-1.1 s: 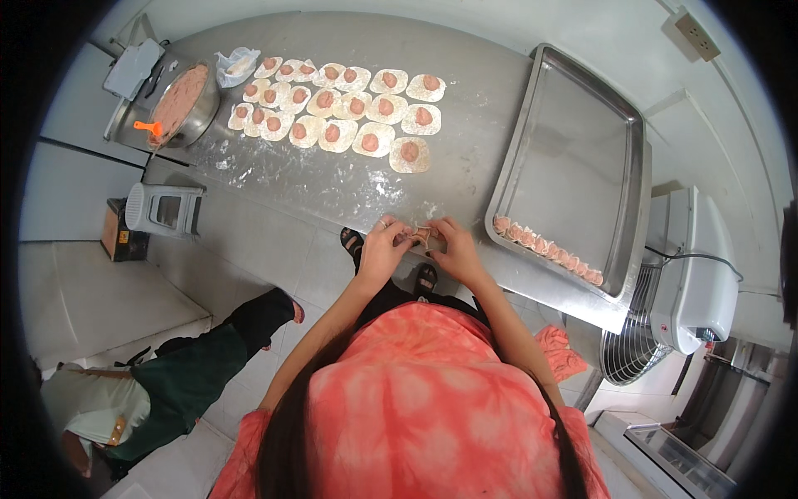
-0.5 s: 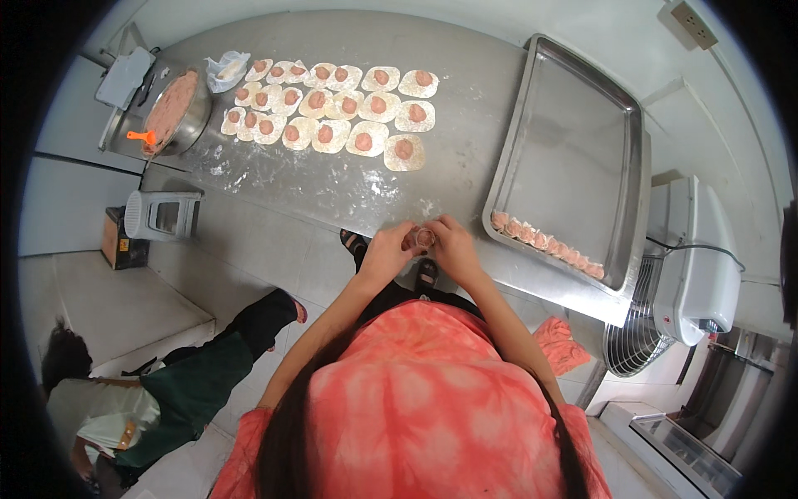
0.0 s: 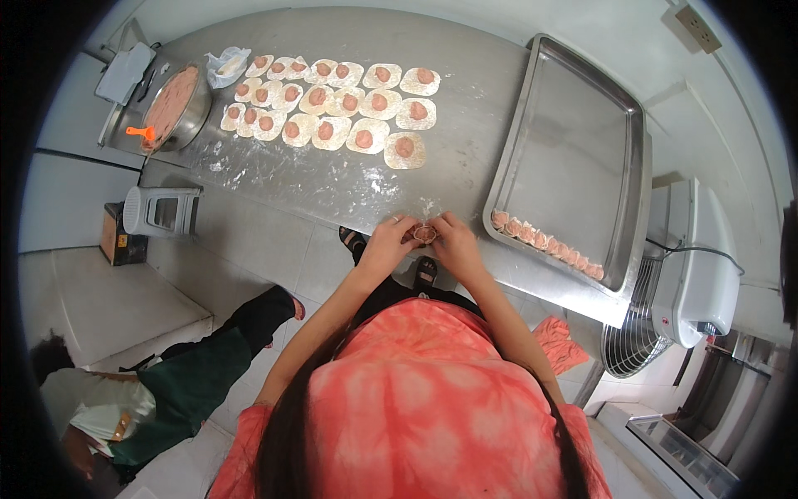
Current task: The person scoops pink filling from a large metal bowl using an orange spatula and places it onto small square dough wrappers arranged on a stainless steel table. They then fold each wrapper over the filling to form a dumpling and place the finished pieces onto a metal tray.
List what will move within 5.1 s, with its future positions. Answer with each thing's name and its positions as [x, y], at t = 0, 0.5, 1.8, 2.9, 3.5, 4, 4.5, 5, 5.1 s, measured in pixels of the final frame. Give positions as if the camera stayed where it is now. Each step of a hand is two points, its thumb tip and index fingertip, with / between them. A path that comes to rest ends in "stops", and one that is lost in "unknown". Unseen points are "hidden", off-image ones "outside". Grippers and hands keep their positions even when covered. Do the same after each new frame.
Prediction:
folded dumpling with pink filling: [424, 233] [425, 231] [425, 227] [603, 274] [603, 275] [602, 278] [601, 273] [608, 277] [608, 277]
left hand: [420, 242]/[417, 227] [416, 240]/[414, 227] [418, 233]/[416, 221] [452, 227]/[459, 196] [468, 228]/[479, 198] [474, 235]/[478, 201] stops
right hand: [436, 236]/[430, 223] [435, 237]/[430, 218] [431, 231]/[426, 219] [601, 276]/[600, 267] [597, 274]/[598, 266] [593, 295]/[595, 267] [588, 296]/[595, 260] [498, 254]/[499, 206] [492, 253]/[490, 207]

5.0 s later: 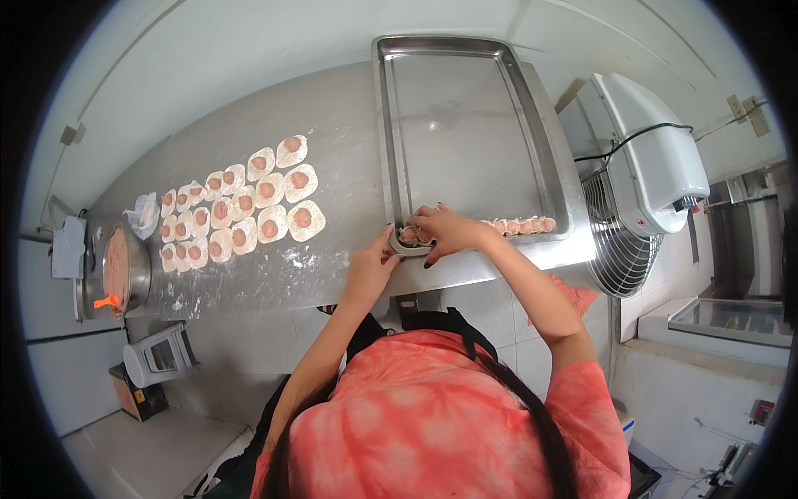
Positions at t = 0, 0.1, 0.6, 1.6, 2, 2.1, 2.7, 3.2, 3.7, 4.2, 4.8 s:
right hand: [432, 263]/[410, 220] [426, 265]/[404, 225] [435, 264]/[419, 229] [469, 255]/[454, 220] [469, 254]/[456, 217] [478, 254]/[466, 217] [486, 253]/[482, 224] [497, 251]/[485, 212] [505, 255]/[492, 217] [514, 254]/[503, 217] [526, 251]/[515, 218]

